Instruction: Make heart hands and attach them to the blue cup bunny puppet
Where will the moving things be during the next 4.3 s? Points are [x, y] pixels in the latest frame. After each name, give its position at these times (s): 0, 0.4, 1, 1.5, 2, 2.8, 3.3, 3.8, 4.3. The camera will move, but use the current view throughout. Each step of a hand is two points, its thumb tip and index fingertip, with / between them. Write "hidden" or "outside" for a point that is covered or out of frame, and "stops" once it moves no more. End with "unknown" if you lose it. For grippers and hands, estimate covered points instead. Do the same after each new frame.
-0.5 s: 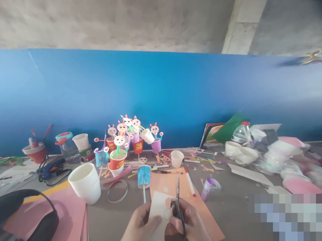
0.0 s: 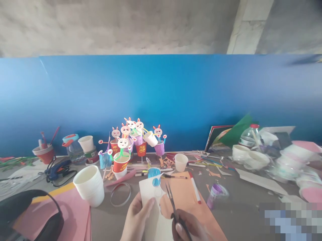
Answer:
white paper sheet: [153, 211] [157, 215] [160, 225] [161, 226] [160, 226] [160, 226] [157, 226] [156, 227] [154, 227]
black-handled scissors: [179, 214] [176, 216] [172, 218] [173, 219] [174, 220] [174, 219] [173, 219] [174, 220] [176, 221]
left hand: [153, 198]/[154, 191] [156, 204]/[157, 198] [158, 206]/[158, 197] [159, 206]/[161, 202] [159, 206]/[160, 205] [159, 206]/[160, 205] [158, 206]/[159, 205] stops

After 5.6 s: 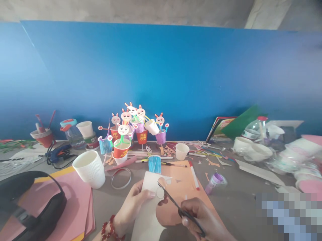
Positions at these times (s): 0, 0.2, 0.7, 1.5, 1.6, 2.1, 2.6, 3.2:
white paper sheet: [148, 211] [147, 211] [145, 211] [145, 217] [145, 218] stops
left hand: [156, 194]/[162, 187] [157, 195]/[162, 188] [157, 194]/[163, 193] [163, 198]/[163, 209] [163, 199]/[164, 210] [164, 199]/[163, 211] stops
right hand: [181, 219]/[189, 224] [180, 219]/[191, 225] [179, 224]/[192, 226] [183, 228]/[187, 230] [183, 228]/[188, 230] [183, 229]/[189, 231] [185, 228]/[189, 231] [179, 228]/[191, 230]

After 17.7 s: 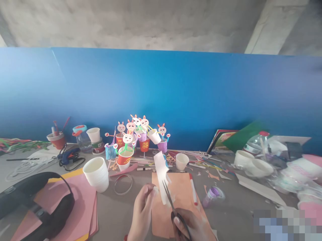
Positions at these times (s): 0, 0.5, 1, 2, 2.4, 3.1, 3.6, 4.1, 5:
black-handled scissors: [173, 208] [172, 211] [171, 214] stops
small round white paper cutout: [155, 191] [162, 199] [163, 200] [163, 200] [162, 200] [162, 200] stops
left hand: [156, 189]/[157, 196] [162, 194]/[161, 206] [164, 196]/[161, 207] [164, 196]/[162, 208] [164, 195]/[162, 208] [163, 195]/[162, 206] [162, 194]/[161, 205] stops

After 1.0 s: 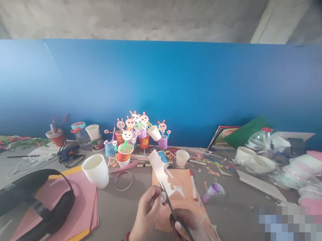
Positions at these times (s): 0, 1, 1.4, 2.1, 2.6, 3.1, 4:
right hand: [177, 220]/[171, 223] [175, 221]/[174, 230] [176, 221]/[178, 230] [175, 221]/[178, 230] [175, 221]/[178, 231] [176, 221]/[178, 231] [176, 222]/[175, 229]

